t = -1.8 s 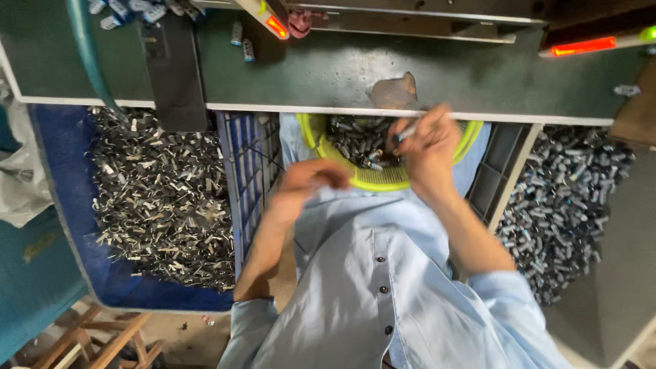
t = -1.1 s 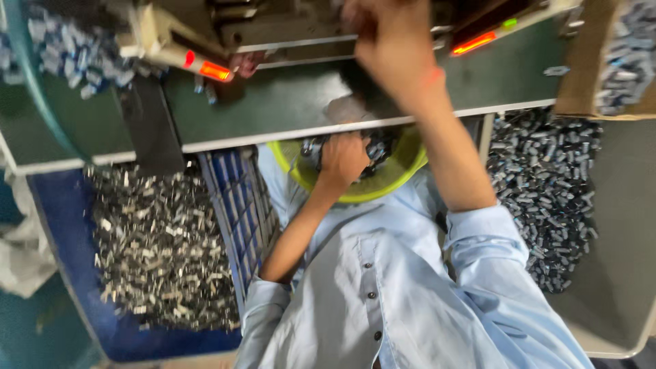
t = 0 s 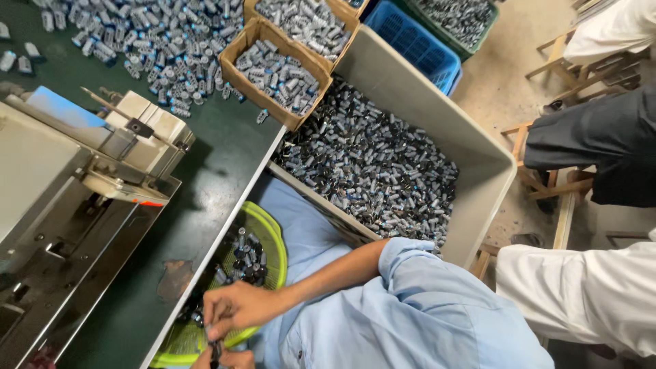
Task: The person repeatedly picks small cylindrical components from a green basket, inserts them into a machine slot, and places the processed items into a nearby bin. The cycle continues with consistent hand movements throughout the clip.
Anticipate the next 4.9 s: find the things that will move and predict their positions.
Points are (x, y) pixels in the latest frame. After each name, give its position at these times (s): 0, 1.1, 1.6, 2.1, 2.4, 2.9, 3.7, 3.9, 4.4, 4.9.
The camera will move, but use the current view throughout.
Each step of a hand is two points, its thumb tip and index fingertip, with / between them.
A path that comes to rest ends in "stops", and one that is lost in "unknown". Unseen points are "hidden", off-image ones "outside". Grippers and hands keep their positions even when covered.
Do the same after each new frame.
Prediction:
small grey-blue cylindrical component: hidden hidden hidden hidden (207, 321) (225, 262) (68, 238) (62, 235) (65, 243) (65, 243)

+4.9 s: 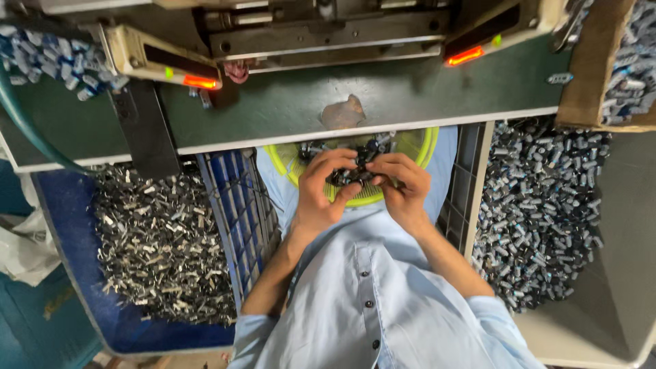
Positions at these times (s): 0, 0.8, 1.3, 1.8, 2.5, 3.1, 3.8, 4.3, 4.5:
small grey-blue cylindrical component: (363, 166) (383, 147) outside outside hidden hidden hidden hidden hidden
small grey-blue cylindrical component: hidden hidden (324, 188) (335, 180) (350, 178) (391, 128) hidden hidden hidden
left hand: (360, 184)/(351, 167) (335, 194)/(337, 186) (327, 186)/(324, 181) (326, 183)/(323, 175) (337, 189)/(334, 179) (215, 251)/(248, 242) (324, 199)/(327, 196) (361, 162)/(364, 150) (357, 162)/(359, 153)
right hand: (376, 175)/(374, 167) (381, 148)/(394, 141) outside (334, 183)/(338, 164) (354, 179)/(367, 165) (392, 120)/(416, 117) (383, 76)/(369, 72) (416, 177)/(411, 175) (415, 174)/(410, 169)

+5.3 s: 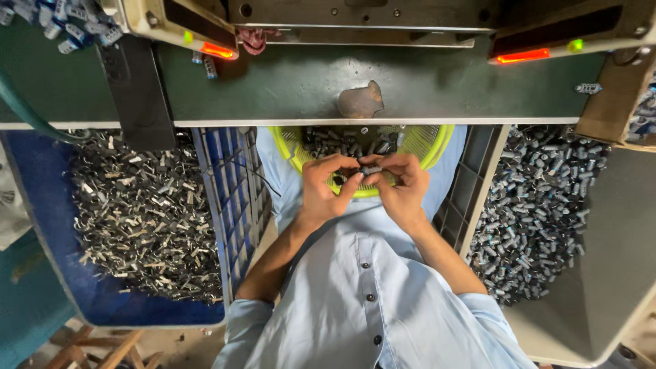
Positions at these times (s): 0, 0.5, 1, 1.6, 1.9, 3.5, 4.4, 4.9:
small grey-blue cylindrical component: (371, 170) (384, 157) (412, 48) hidden hidden hidden hidden hidden
small grey-blue cylindrical component: hidden hidden hidden (323, 174) (344, 167) hidden hidden hidden
small grey-blue cylindrical component: hidden hidden hidden hidden hidden hidden (377, 169) (399, 112)
left hand: (360, 175)/(356, 168) (320, 173)/(325, 168) (331, 180)/(338, 191) (312, 173)/(323, 182) (341, 181)/(330, 169) (352, 103)/(351, 87) (359, 180)/(366, 173) (343, 176)/(345, 169)
right hand: (372, 173)/(384, 164) (376, 169)/(391, 149) (420, 50)/(429, 53) (353, 157)/(354, 138) (364, 176)/(365, 174) outside (375, 175)/(391, 165) (405, 111)/(425, 103)

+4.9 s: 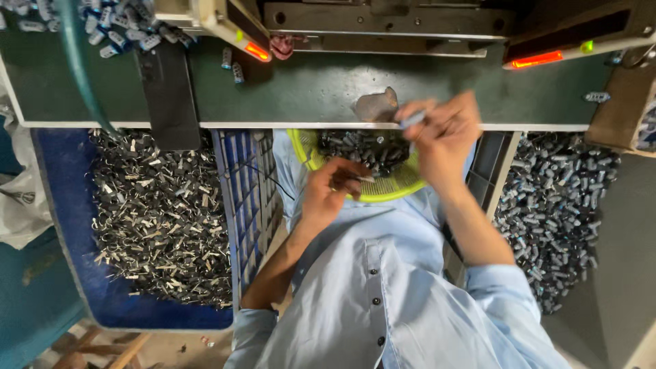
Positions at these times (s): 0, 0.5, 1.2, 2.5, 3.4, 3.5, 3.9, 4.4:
small grey-blue cylindrical component: (412, 120) outside hidden hidden hidden hidden hidden hidden
small grey-blue cylindrical component: hidden hidden hidden (374, 165) (387, 159) (382, 156) outside outside
left hand: (356, 181)/(358, 175) (331, 185)/(347, 191) (366, 182)/(362, 173) (376, 172)/(372, 162) (351, 179)/(352, 178) (340, 174)/(337, 170) (325, 176)/(333, 189) (329, 178)/(331, 186)
right hand: (418, 119)/(438, 111) (421, 4)/outside (386, 179)/(394, 171) (425, 45)/(414, 32) (384, 165)/(393, 150) (380, 158)/(393, 144) (426, 16)/(418, 7) (356, 161)/(355, 148)

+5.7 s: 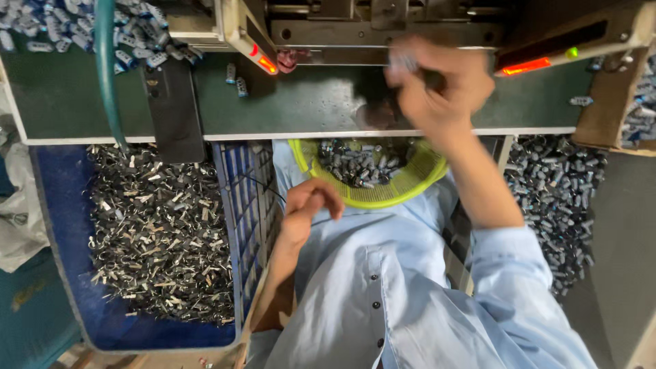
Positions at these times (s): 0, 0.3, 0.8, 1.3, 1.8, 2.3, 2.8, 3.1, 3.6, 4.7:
small grey-blue cylindrical component: (402, 63) (392, 7) (387, 6) (387, 6) hidden hidden hidden hidden hidden hidden
small grey-blue cylindrical component: hidden hidden hidden (381, 179) (377, 179) (368, 168) (405, 10) outside (391, 4) hidden
small grey-blue cylindrical component: hidden hidden hidden hidden hidden hidden hidden hidden (360, 178) (404, 12)
left hand: (320, 199)/(336, 198) (353, 179)/(347, 162) (417, 123)/(420, 112) (378, 183)/(386, 171) (364, 186)/(375, 179) (340, 206)/(348, 196) (336, 182)/(341, 183) (326, 179)/(335, 188) (360, 187)/(352, 180) (344, 179)/(340, 163)
right hand: (405, 68)/(409, 63) (411, 9)/outside (405, 61)/(397, 46) (399, 190)/(407, 176) (383, 183)/(394, 176) (376, 164)/(388, 162) (419, 42)/(418, 11) (422, 24)/(402, 5) (374, 186)/(366, 181) (424, 26)/(425, 12)

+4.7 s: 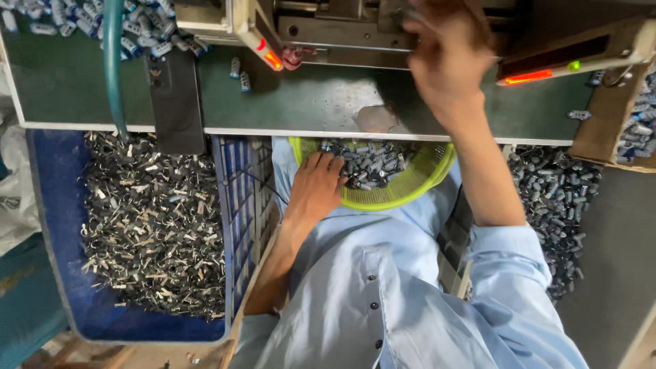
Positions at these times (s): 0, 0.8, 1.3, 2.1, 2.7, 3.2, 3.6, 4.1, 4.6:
small grey-blue cylindrical component: (412, 17) (380, 17) hidden hidden hidden hidden hidden hidden hidden
small grey-blue cylindrical component: hidden hidden (368, 182) (393, 178) (396, 176) (419, 52) (401, 10) (392, 17) hidden
small grey-blue cylindrical component: hidden hidden hidden hidden (357, 181) (344, 182) (343, 183) (367, 188) (368, 185)
left hand: (343, 180)/(339, 163) (370, 157)/(371, 138) (370, 180)/(361, 163) (376, 196)/(371, 192) (348, 181)/(354, 174) (336, 183)/(342, 175) (339, 183)/(342, 177) (360, 189)/(358, 179) (357, 194)/(360, 193)
right hand: (431, 32)/(433, 19) (417, 166)/(416, 163) (385, 190)/(386, 167) (395, 176)/(407, 171) (393, 175)/(409, 169) (420, 53)/(431, 48) (425, 20)/(408, 12) (382, 188)/(379, 182) (367, 187)/(378, 176)

